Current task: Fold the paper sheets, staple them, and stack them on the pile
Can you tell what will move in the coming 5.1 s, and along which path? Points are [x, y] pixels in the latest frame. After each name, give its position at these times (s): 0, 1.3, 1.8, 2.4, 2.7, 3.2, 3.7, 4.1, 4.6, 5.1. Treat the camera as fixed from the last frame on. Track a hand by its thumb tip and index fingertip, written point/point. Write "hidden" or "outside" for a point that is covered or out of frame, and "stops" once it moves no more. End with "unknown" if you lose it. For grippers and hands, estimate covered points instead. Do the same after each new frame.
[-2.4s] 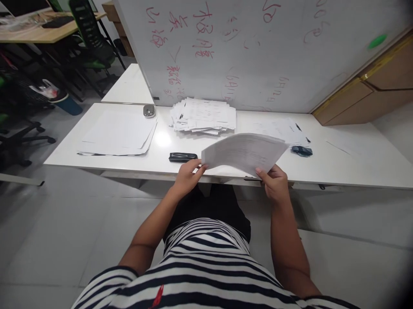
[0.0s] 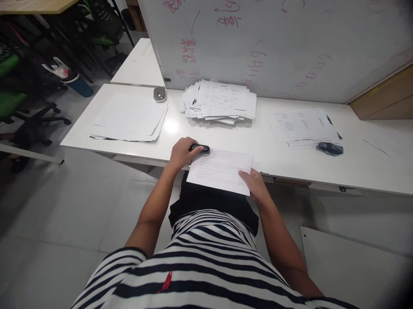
paper sheets with dense text: [220, 170] [222, 170] [244, 164] [248, 159] [239, 97] [220, 95] stops
left hand: [202, 147]/[198, 146] [213, 129]/[206, 137] [202, 151]/[195, 144] [201, 150]/[192, 144] [200, 149]/[192, 144] stops
right hand: [239, 170]/[236, 167] [239, 168]/[236, 165] [270, 161]/[267, 161] [276, 158]/[273, 160] [262, 98]/[260, 108] [251, 95]/[262, 87] [281, 126]/[290, 122] [292, 127]/[308, 118] [283, 128]/[286, 125] [289, 128]/[295, 123]

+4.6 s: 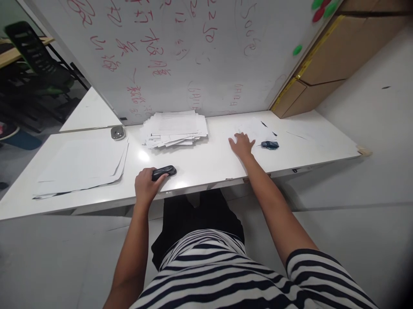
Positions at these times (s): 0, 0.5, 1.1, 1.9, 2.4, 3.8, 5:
lightly printed paper sheets: hidden hidden hidden [232, 148] [212, 167] [259, 150] [215, 183]
paper sheets with short text blocks: hidden hidden hidden hidden hidden [234, 150] [242, 141]
left hand: [166, 174]/[157, 171] [166, 174]/[157, 171] [165, 174]/[157, 171] [181, 181]/[178, 173] [215, 176]/[217, 171] [220, 146]/[219, 148] [199, 183]/[201, 180]
right hand: [232, 139]/[235, 136] [236, 138]/[240, 133] [228, 139]/[233, 139] [239, 143]/[237, 142] [222, 182]/[220, 170] [265, 164]/[257, 161] [224, 190]/[240, 178]

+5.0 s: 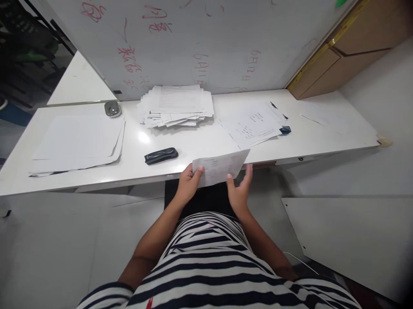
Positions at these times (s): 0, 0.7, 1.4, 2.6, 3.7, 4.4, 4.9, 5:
lightly printed paper sheets: [219, 168] [209, 154] [212, 166] [199, 168] [224, 154] [184, 92] [180, 98] [178, 98]
left hand: [203, 167]/[205, 164] [187, 153]/[187, 150] [171, 157]/[166, 149] [185, 140]/[183, 144] [171, 159]/[165, 154] [169, 160]/[161, 155] stops
right hand: [229, 176]/[247, 164] [233, 152]/[235, 151] [231, 167]/[233, 162] [216, 168]/[216, 164] [242, 156]/[243, 152] [198, 94]/[203, 86] [198, 94]/[203, 78] [195, 90]/[204, 68]

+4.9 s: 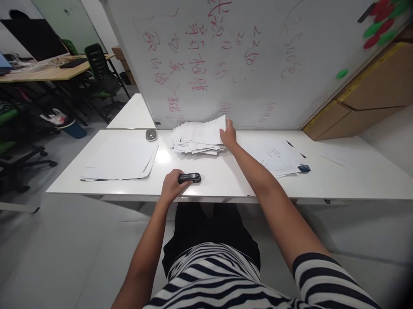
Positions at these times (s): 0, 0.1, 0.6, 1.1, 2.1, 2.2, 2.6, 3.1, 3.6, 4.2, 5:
paper sheets with short text blocks: [274, 157] [274, 157] [274, 157] [272, 146] [279, 145] [255, 157] [232, 176] [232, 179] [232, 179] [304, 183] [358, 200]
white paper sheets: hidden hidden hidden hidden hidden hidden hidden hidden hidden [230, 155] [275, 157]
left hand: [190, 181]/[184, 176] [190, 181]/[184, 176] [189, 178]/[183, 172] [189, 178]/[183, 173] [195, 181]/[188, 170] [200, 182]/[193, 169] [209, 182]/[206, 178] [203, 181]/[200, 176] [199, 180]/[194, 178] [210, 155]/[204, 164] [271, 173]/[270, 160]
right hand: [222, 130]/[227, 118] [220, 127]/[229, 113] [249, 164]/[258, 157] [257, 150]/[261, 147] [284, 152]/[277, 146] [273, 162]/[263, 154] [261, 178]/[245, 173] [257, 186]/[255, 191] [254, 187]/[259, 196] [319, 202]/[316, 210] [330, 221]/[328, 228]

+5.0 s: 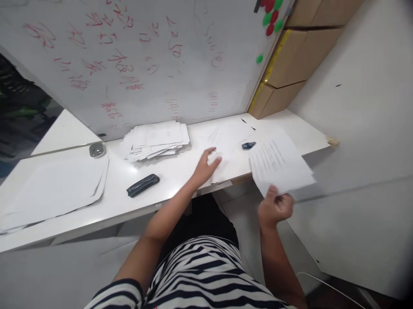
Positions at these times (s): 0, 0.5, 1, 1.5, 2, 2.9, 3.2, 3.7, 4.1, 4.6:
black stapler: [143, 185] [143, 185] [143, 185] [143, 185] [143, 185] [149, 189] [147, 190] [148, 188] stops
paper sheets with short text blocks: [279, 164] [181, 193] [187, 200] [182, 176] [179, 180] [181, 195] [176, 199] [174, 197] [174, 200] [199, 181]
white paper sheets: [216, 146] [200, 147] stops
left hand: [220, 161]/[218, 148] [160, 197]/[166, 196] [164, 202]/[170, 200] [161, 185]/[163, 182] [159, 188]/[162, 188] [153, 190]/[150, 184] [150, 186]/[150, 179] [166, 170]/[161, 180] [153, 164]/[153, 175] [148, 181]/[150, 186]
right hand: [268, 187]/[269, 193] [200, 194]/[208, 181] [206, 195]/[208, 192] [201, 175]/[201, 167] [200, 179]/[200, 173] [197, 191]/[197, 189] [192, 194]/[192, 193] [192, 198]/[192, 196] [191, 200]/[191, 198] [215, 179]/[216, 177]

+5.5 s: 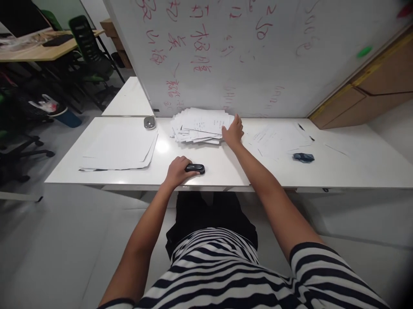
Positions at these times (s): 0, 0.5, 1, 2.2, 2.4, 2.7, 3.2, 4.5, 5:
white paper sheets: [271, 139] [271, 139] [277, 135] [269, 173] [286, 185] [275, 185] [273, 175] [269, 180] [248, 177]
left hand: [198, 172]/[192, 166] [198, 172]/[192, 166] [198, 171]/[192, 164] [217, 171]/[212, 169] [218, 168]/[216, 167] [222, 174]/[214, 164] [225, 173]/[222, 169] [221, 169]/[218, 166] [209, 172]/[204, 161]
right hand: [225, 126]/[236, 115] [255, 146]/[266, 140] [268, 142]/[271, 141] [271, 165]/[254, 158] [282, 174]/[267, 157] [264, 171]/[268, 162] [252, 174]/[258, 162] [258, 162]/[260, 158] [256, 176]/[253, 175]

